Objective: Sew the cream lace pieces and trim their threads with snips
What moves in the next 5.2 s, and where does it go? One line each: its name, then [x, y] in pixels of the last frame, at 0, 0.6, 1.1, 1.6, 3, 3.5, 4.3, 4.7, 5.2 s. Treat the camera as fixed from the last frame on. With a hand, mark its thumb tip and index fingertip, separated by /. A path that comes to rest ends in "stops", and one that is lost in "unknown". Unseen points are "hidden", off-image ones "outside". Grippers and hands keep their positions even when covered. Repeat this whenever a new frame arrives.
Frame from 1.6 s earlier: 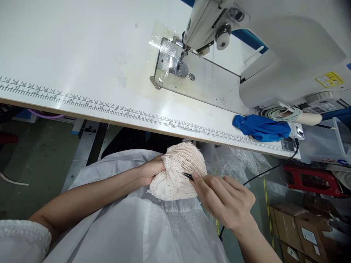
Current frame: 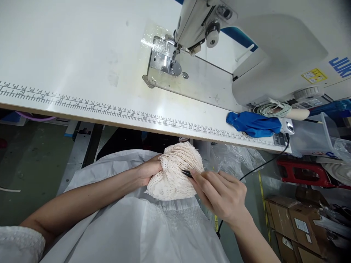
left hand: [180, 172]/[181, 162] [181, 167]/[181, 165] [181, 172]/[181, 164] [184, 169]/[183, 164] [190, 163]/[194, 164] [188, 162]/[195, 166] [184, 174]/[183, 166] [187, 168]/[189, 164] [184, 171]/[184, 165]
right hand: [192, 176]/[194, 175] [191, 177]/[192, 175] [193, 176]/[195, 174] [194, 178]/[195, 175] [195, 179]/[198, 174] [195, 179]/[195, 176] [195, 176]/[196, 172] [195, 176]/[197, 172] [199, 176]/[200, 174]

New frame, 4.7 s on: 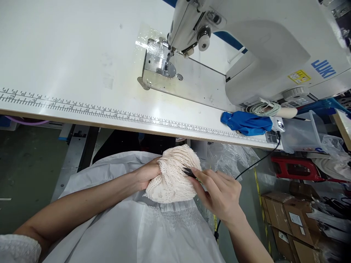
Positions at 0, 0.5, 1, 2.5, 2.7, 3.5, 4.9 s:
left hand: [183, 168]/[186, 164] [181, 171]/[181, 165] [180, 175]/[181, 168] [181, 170]/[180, 162] [181, 170]/[181, 162] [180, 170]/[180, 164] [183, 173]/[183, 167]

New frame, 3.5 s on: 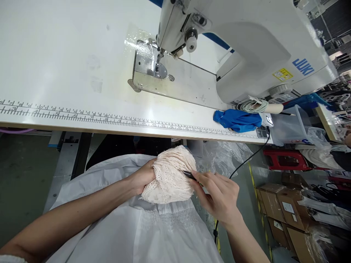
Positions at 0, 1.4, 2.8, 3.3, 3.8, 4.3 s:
left hand: [176, 171]/[176, 165] [179, 173]/[179, 167] [174, 178]/[177, 168] stops

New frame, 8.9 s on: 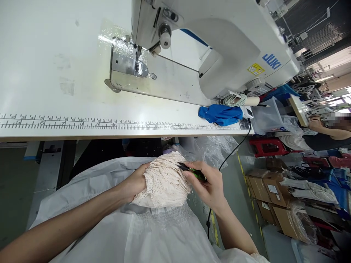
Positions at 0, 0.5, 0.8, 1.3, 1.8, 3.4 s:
black and green thread snips: [191, 171] [198, 172] [195, 174] [193, 173] [195, 176] [201, 182]
left hand: [172, 179]/[172, 167] [165, 182]/[163, 167] [168, 186]/[169, 169] [167, 187]/[167, 169] unknown
right hand: [187, 172]/[185, 167] [192, 172]/[192, 168] [189, 174]/[188, 170] [188, 173]/[186, 169] [189, 176]/[189, 172] [195, 182]/[197, 175]

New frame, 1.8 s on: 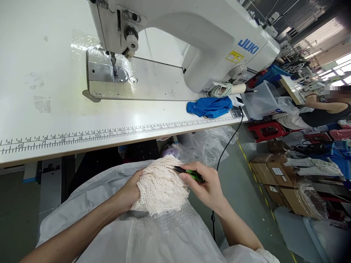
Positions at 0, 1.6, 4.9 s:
black and green thread snips: [189, 173] [194, 179] [197, 165]
right hand: [182, 174]/[182, 171] [188, 180]/[189, 172] [187, 170]/[186, 160]

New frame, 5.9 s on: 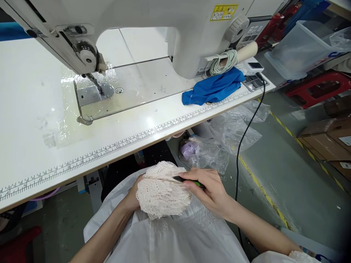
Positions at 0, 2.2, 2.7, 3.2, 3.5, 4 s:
bundle of cream lace pieces: [163, 190] [161, 173] stops
black and green thread snips: [189, 182] [203, 176] [210, 167] [195, 174] stops
left hand: [162, 184]/[164, 177] [157, 171]/[155, 165] [156, 168]/[155, 164] unknown
right hand: [186, 183]/[180, 178] [191, 179]/[191, 173] [200, 169]/[199, 164] [190, 176]/[188, 169] stops

